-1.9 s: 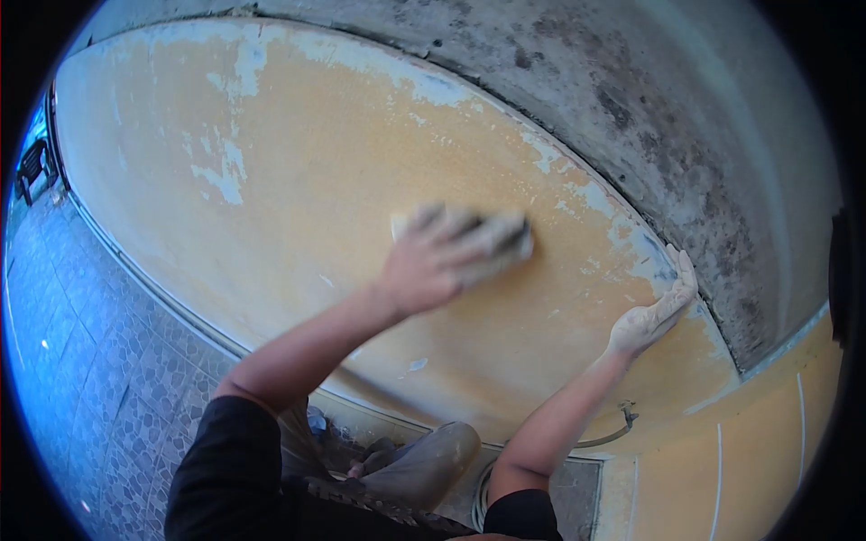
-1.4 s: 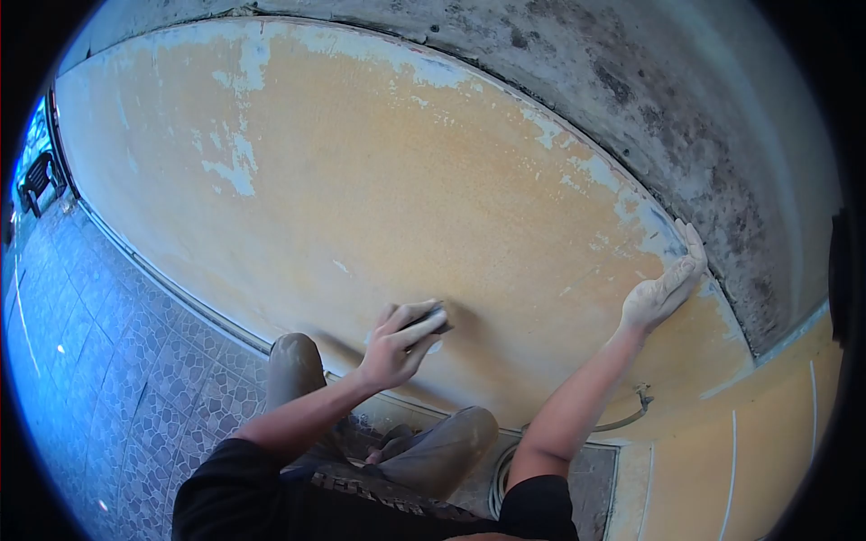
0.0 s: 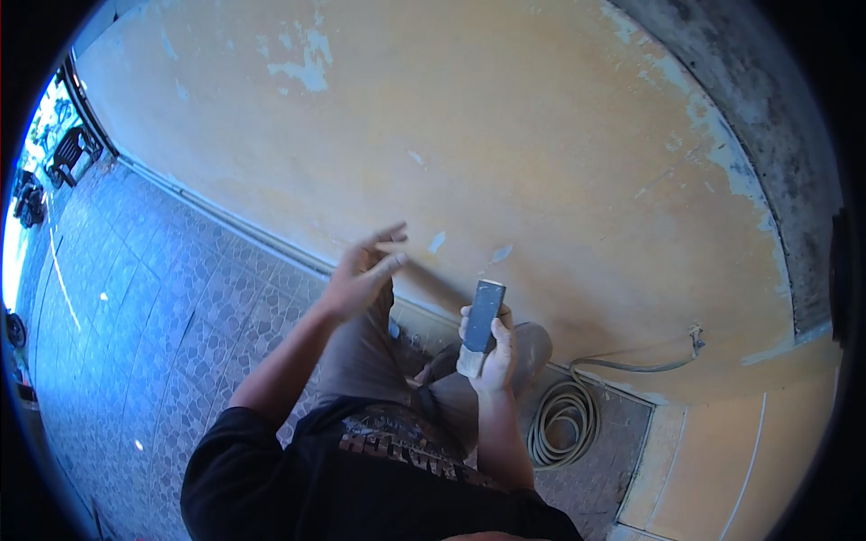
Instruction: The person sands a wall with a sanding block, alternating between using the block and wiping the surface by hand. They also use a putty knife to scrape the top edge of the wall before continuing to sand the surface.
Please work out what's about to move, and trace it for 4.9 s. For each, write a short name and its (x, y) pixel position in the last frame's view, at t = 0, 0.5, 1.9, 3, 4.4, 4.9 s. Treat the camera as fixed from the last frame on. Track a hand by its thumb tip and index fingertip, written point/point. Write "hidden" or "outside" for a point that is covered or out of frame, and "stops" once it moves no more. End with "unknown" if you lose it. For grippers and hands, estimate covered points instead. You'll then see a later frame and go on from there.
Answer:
sanding block wrapped in dark sandpaper: (482, 323) (644, 214) (588, 153) (567, 230) (684, 185) (711, 168)
left hand: (406, 257)/(404, 225) outside outside outside outside outside
right hand: (497, 319)/(488, 300) (632, 216)/(672, 199) (581, 130)/(611, 119) (571, 214)/(592, 211) (664, 181)/(693, 188) (693, 166)/(721, 168)

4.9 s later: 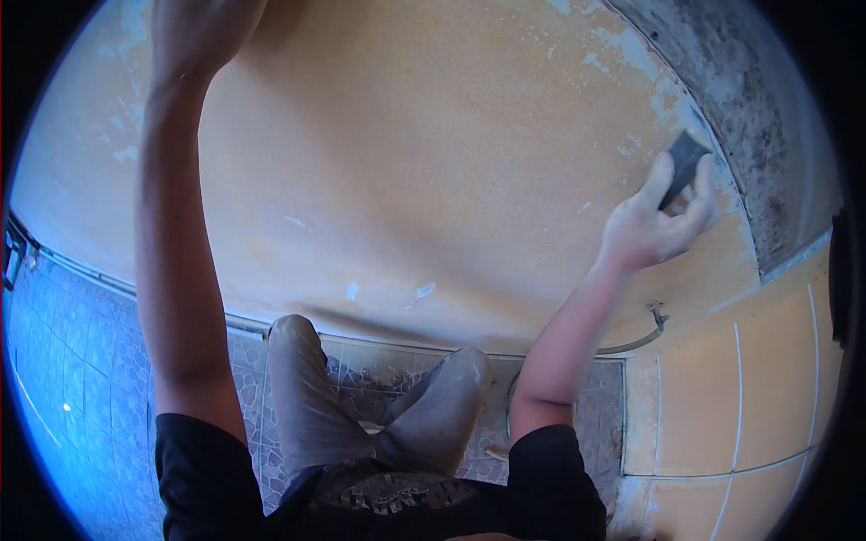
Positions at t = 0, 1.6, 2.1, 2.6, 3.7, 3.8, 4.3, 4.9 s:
sanding block wrapped in dark sandpaper: (678, 169) (666, 136) (653, 134) (589, 149) (640, 75) (616, 52) (666, 56) (647, 98)
right hand: (655, 169)/(691, 168) (629, 130)/(677, 123) (621, 125)/(675, 121) (560, 142)/(601, 125) (602, 70)/(642, 50) (573, 56)/(612, 34) (628, 51)/(672, 36) (605, 100)/(657, 87)

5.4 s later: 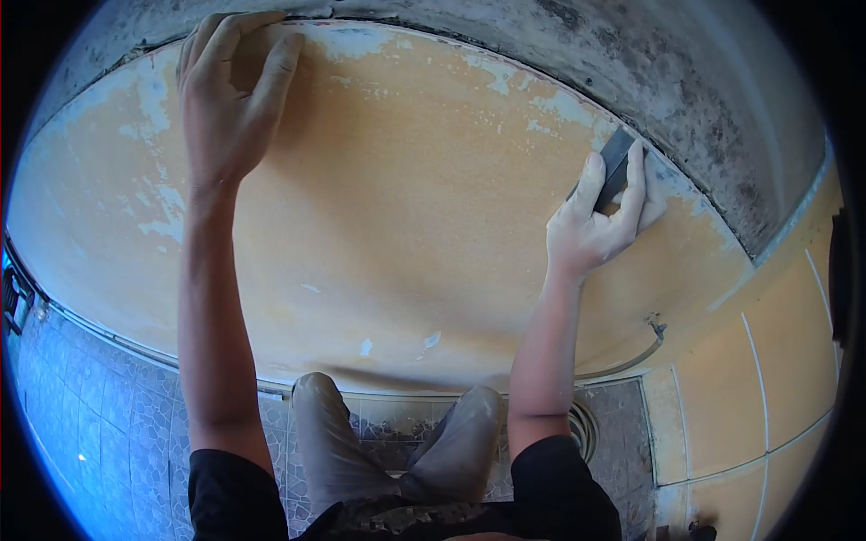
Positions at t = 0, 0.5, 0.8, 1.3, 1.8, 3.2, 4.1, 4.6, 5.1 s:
sanding block wrapped in dark sandpaper: (612, 169) (616, 193) (489, 315) (500, 289) (541, 205) (427, 288) (476, 46) (472, 38) (489, 200)
right hand: (585, 170)/(622, 154) (592, 193)/(628, 178) (491, 295)/(514, 284) (503, 270)/(527, 258) (517, 207)/(551, 188) (418, 276)/(428, 263) (444, 38)/outside (440, 53)/(473, 8) (485, 185)/(516, 162)

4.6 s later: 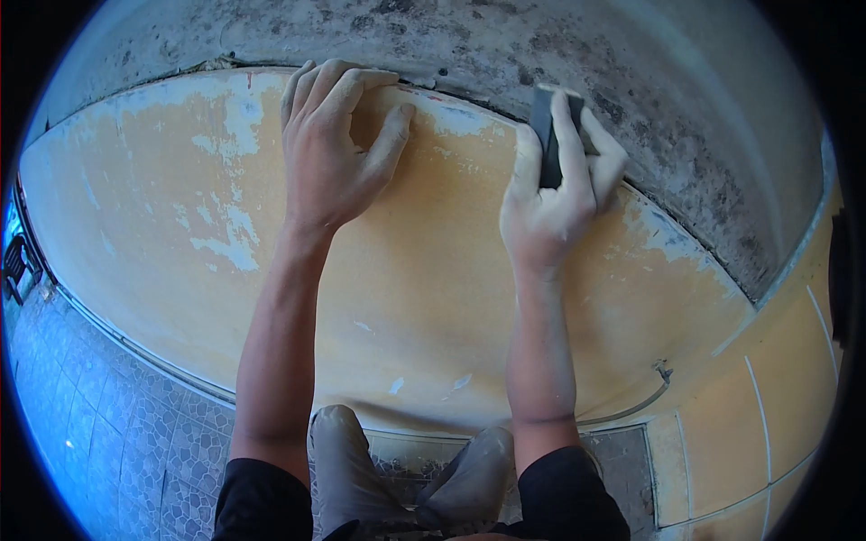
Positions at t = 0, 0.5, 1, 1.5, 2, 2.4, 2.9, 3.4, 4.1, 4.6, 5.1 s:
sanding block wrapped in dark sandpaper: (552, 137) (542, 263) (591, 290) (609, 294) (649, 293) (507, 364) (529, 370) (544, 361) (579, 345) (552, 339) (526, 359)
left hand: (397, 110)/(389, 84) (395, 112)/(387, 86) (396, 99)/(393, 84) (399, 97)/(392, 85) (400, 103)/(388, 83) (400, 101)/(388, 84) (382, 86)/(380, 68) (372, 85)/(372, 70) (385, 94)/(383, 76) (370, 85)/(366, 68) (367, 78)/(359, 63)
right hand: (525, 143)/(557, 112) (539, 250)/(566, 234) (584, 281)/(609, 266) (603, 282)/(627, 272) (641, 281)/(666, 275) (500, 360)/(510, 354) (523, 366)/(544, 361) (536, 358)/(558, 352) (572, 340)/(592, 336) (547, 330)/(565, 324) (515, 351)/(546, 348)

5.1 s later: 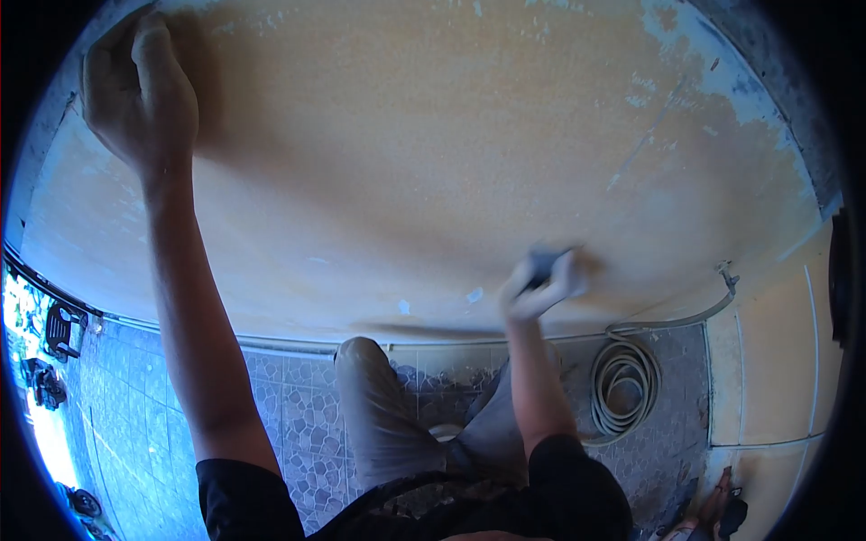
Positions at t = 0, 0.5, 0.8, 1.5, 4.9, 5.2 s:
sanding block wrapped in dark sandpaper: (543, 268) (509, 285) (567, 220) (453, 269) (707, 209) (567, 179)
left hand: (142, 27)/(143, 16) (141, 32)/(141, 21) (145, 27)/(147, 14) (157, 21)/(155, 9) (163, 31)/(150, 18) (167, 12)/(148, 18)
right hand: (526, 257)/(569, 251) (496, 281)/(529, 272) (538, 205)/(589, 194) (445, 280)/(458, 260) (696, 196)/(729, 195) (582, 185)/(623, 152)

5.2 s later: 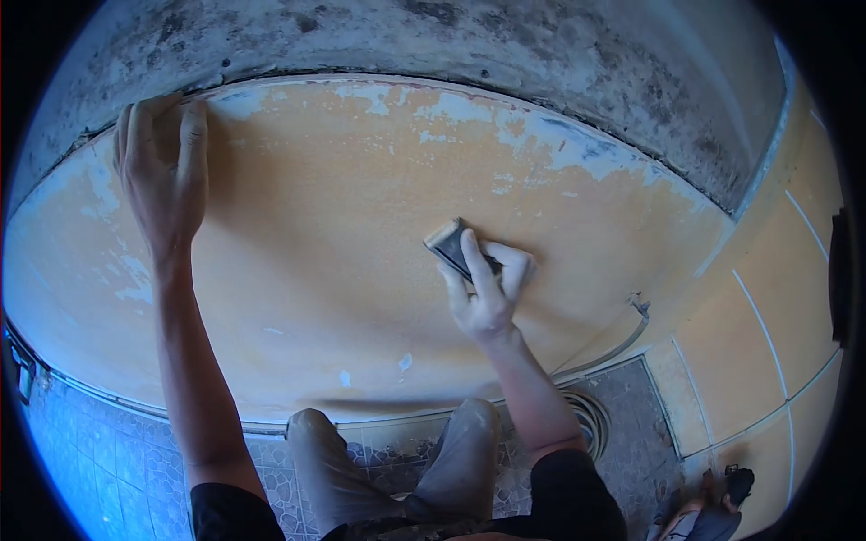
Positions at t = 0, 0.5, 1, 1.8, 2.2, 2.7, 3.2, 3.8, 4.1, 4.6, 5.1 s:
sanding block wrapped in dark sandpaper: (461, 253) (383, 198) (382, 121) (343, 268) (400, 322) (280, 133) (331, 139) (138, 109) (138, 111) (146, 106) (138, 119)
left hand: (198, 106)/(179, 101) (202, 115)/(178, 106) (195, 113)/(173, 106) (210, 200)/(175, 151) (359, 308)/(394, 254) (285, 163)/(260, 105) (326, 176)/(321, 113) (158, 107)/(122, 77) (157, 114)/(119, 80) (164, 126)/(123, 79) (155, 124)/(128, 81)
right hand: (474, 256)/(501, 227) (374, 209)/(394, 162) (363, 125)/(404, 74) (324, 276)/(344, 220) (433, 275)/(365, 284) (574, 171)/(574, 147) (511, 108)/(528, 95) (411, 364)/(414, 353) unknown

